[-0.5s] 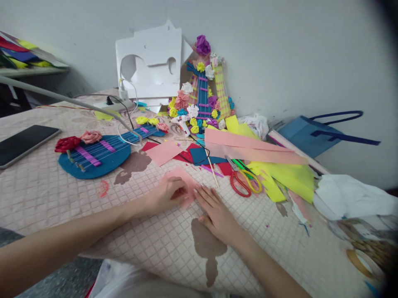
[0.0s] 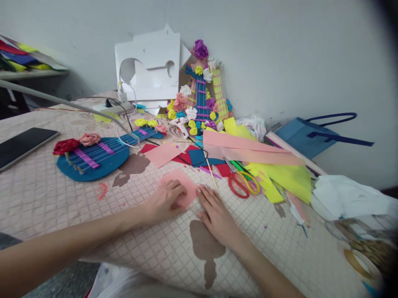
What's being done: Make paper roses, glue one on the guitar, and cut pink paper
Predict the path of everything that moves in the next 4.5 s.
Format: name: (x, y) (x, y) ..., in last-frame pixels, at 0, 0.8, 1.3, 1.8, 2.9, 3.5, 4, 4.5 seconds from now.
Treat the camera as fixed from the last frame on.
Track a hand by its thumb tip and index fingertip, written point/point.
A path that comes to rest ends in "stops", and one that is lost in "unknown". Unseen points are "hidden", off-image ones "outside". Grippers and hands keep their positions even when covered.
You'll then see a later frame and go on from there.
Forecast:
small pink paper sheet: (179, 186) (179, 187) (179, 188) (183, 185) (185, 189) (185, 186) (186, 181) (183, 180)
left hand: (183, 208)/(186, 197) (181, 251)/(197, 217) (176, 250)/(195, 223) (174, 198)/(183, 181) (205, 172)/(196, 174) (200, 171)/(194, 173) (191, 179)/(189, 178) (186, 178)/(187, 175)
right hand: (200, 211)/(197, 191) (201, 209)/(199, 190) (201, 207)/(190, 203) (200, 192)/(197, 192) (200, 182)/(201, 185) (200, 181)/(202, 186) (237, 180)/(243, 176) (240, 179)/(250, 174)

